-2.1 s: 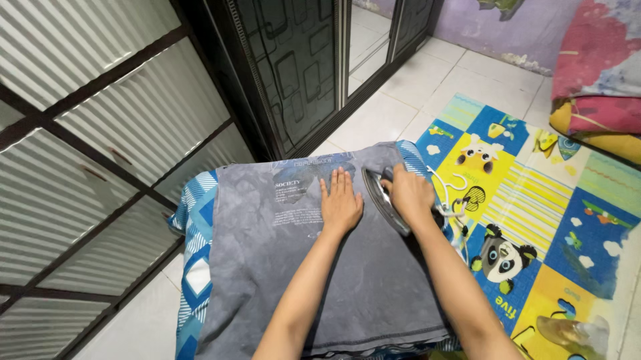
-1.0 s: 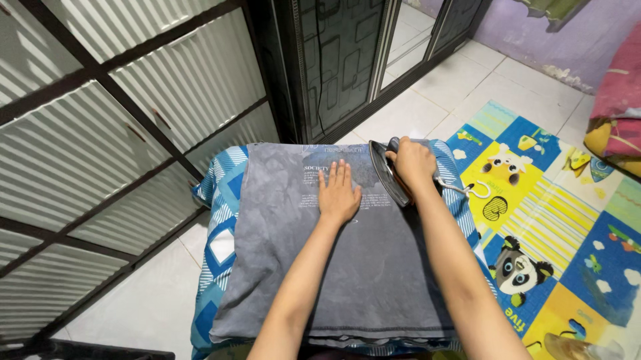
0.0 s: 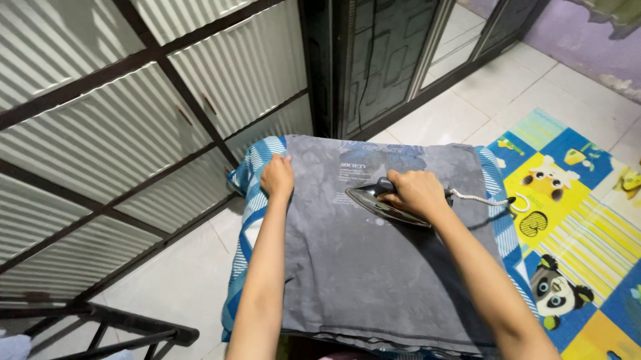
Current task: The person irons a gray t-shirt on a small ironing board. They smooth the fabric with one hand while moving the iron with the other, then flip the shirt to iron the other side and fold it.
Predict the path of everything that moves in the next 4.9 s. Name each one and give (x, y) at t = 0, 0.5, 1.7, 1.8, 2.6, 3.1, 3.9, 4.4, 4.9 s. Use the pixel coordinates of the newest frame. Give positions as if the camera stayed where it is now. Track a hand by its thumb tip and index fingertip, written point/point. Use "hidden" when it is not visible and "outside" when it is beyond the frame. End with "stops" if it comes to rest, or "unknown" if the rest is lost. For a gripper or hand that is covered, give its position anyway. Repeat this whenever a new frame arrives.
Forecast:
clothes iron: (393, 203) (342, 183) (301, 175) (298, 173) (294, 203) (310, 225) (298, 247) (380, 246) (417, 228)
left hand: (289, 159)/(282, 162) (286, 157)/(280, 165) (284, 192)/(281, 204) (286, 209)/(278, 217) (272, 228)/(268, 244) (278, 240)/(267, 244) (268, 274)/(257, 283) (265, 285)/(249, 267) (377, 231)/(352, 205)
right hand: (379, 200)/(397, 185) (323, 173)/(343, 160) (284, 160)/(301, 150) (281, 159)/(299, 149) (275, 193)/(290, 179) (292, 222)/(308, 203) (281, 247)/(294, 226) (366, 240)/(381, 226) (403, 215)/(425, 205)

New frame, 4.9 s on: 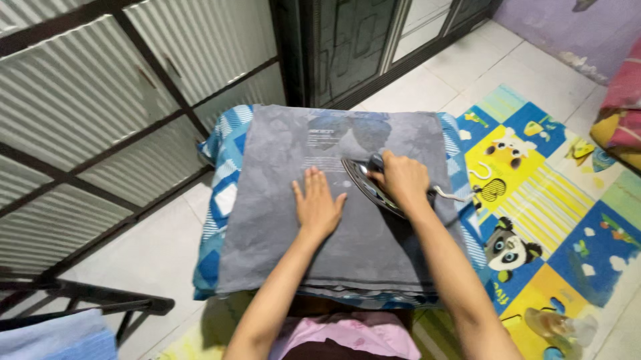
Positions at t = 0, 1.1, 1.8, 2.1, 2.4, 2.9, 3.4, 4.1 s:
clothes iron: (381, 186) (440, 157) (445, 179) (458, 226) (438, 237) (449, 241) (457, 211) (364, 192)
left hand: (345, 192)/(320, 168) (386, 207)/(363, 176) (387, 208)/(364, 178) (382, 208)/(363, 179) (358, 208)/(351, 182) (351, 206)/(340, 180) (289, 197)/(269, 175) (242, 167)/(239, 175)
right hand: (367, 174)/(388, 165) (436, 141)/(458, 142) (438, 160)/(463, 159) (446, 218)/(471, 212) (426, 240)/(449, 224) (438, 246)/(460, 232) (437, 203)/(465, 197) (345, 192)/(363, 176)

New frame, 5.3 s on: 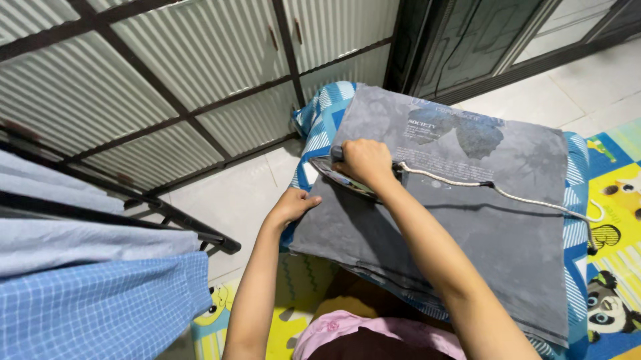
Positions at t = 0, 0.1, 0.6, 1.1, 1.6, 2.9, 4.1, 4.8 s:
clothes iron: (351, 174) (352, 179) (334, 209) (356, 228) (382, 225) (461, 241) (544, 175) (566, 179)
left hand: (320, 199)/(308, 208) (316, 203)/(306, 212) (306, 226)/(298, 232) (305, 230)/(294, 233) (305, 228)/(293, 229) (384, 205)/(372, 177) (478, 240)/(461, 195) (512, 219)/(500, 177)
right hand: (335, 168)/(351, 157) (336, 173)/(352, 163) (319, 205)/(335, 193) (344, 229)/(364, 216) (368, 221)/(389, 209) (451, 242)/(475, 232) (545, 154)/(574, 161) (577, 156)/(603, 165)

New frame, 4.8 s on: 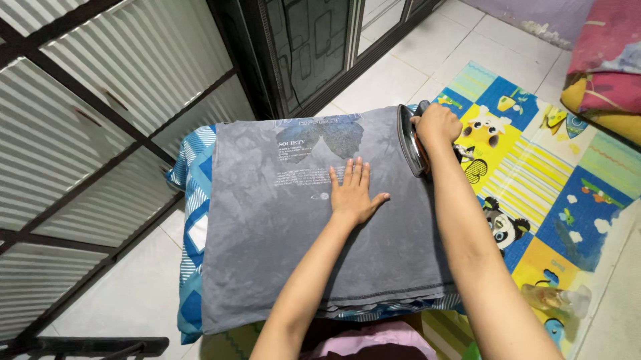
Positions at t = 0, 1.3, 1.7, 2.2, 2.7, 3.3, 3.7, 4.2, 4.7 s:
clothes iron: (414, 140) (427, 157) (425, 152) (425, 143) (422, 138) (439, 201) (462, 182) (524, 220) (514, 234)
gray printed t-shirt: (322, 213) (327, 201) (329, 197) (330, 198) (325, 214) stops
left hand: (388, 194)/(365, 162) (400, 102)/(403, 103) (405, 84)/(402, 85) (402, 85)/(400, 86) (398, 102)/(403, 87) (403, 205)/(381, 172) (390, 228)/(368, 194) (307, 213)/(279, 191) (209, 207)/(194, 210)
right hand: (411, 120)/(432, 119) (425, 142)/(447, 142) (425, 137)/(447, 138) (425, 126)/(444, 125) (421, 118)/(439, 117) (435, 183)/(457, 179) (460, 158)/(483, 152) (534, 224)/(549, 225) (507, 243)/(530, 244)

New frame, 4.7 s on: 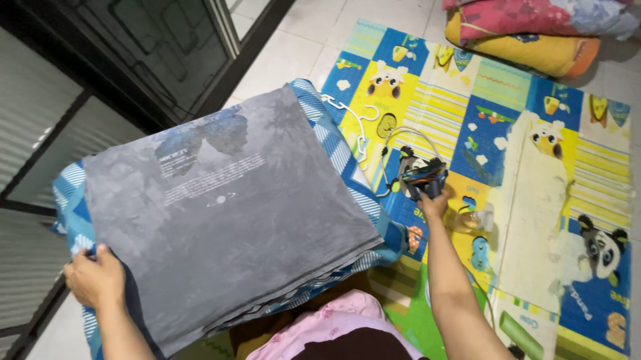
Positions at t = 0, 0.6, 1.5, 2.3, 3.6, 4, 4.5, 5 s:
clothes iron: (424, 177) (428, 182) (428, 182) (428, 182) (428, 182) (428, 182) (427, 179) (373, 140)
gray printed t-shirt: (225, 215) (238, 216) (238, 185) (222, 194) (217, 201) stops
left hand: (104, 247)/(88, 255) (99, 201)/(109, 201) (95, 142)/(92, 140) (112, 285)/(110, 279) (254, 250)/(245, 238) (318, 203)/(302, 174) (320, 225)/(302, 194) (281, 141)/(285, 135)
right hand: (420, 187)/(438, 182) (366, 125)/(363, 131) (292, 79)/(297, 69) (359, 180)/(364, 168) (306, 226)/(310, 191) (425, 195)/(435, 194) (426, 180)/(437, 179) (377, 129)/(400, 122)

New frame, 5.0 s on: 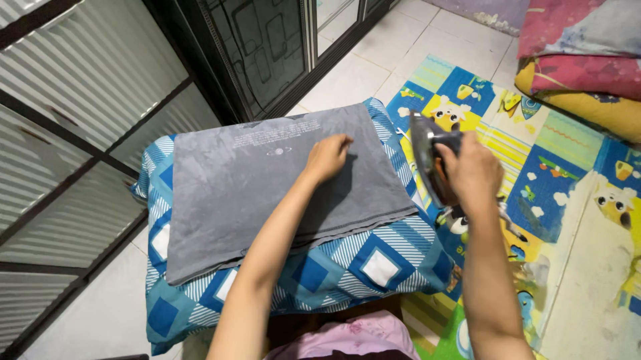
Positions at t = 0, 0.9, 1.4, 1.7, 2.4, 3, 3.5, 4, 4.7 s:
clothes iron: (436, 158) (387, 175) (385, 177) (381, 161) (338, 172) (282, 176) (180, 198) (183, 220) (202, 233)
left hand: (346, 145)/(350, 141) (366, 110)/(367, 109) (363, 111)/(363, 111) (354, 116)/(355, 99) (179, 181)/(166, 183) (168, 176)/(174, 183) (174, 236)/(180, 247) (165, 257)/(169, 269) (148, 287)/(140, 286)
right hand: (440, 148)/(464, 146) (385, 158)/(403, 157) (384, 161)/(401, 158) (380, 142)/(400, 139) (326, 170)/(341, 155) (269, 176)/(281, 156) (162, 200)/(171, 182) (168, 224)/(177, 203) (189, 237)/(199, 216)

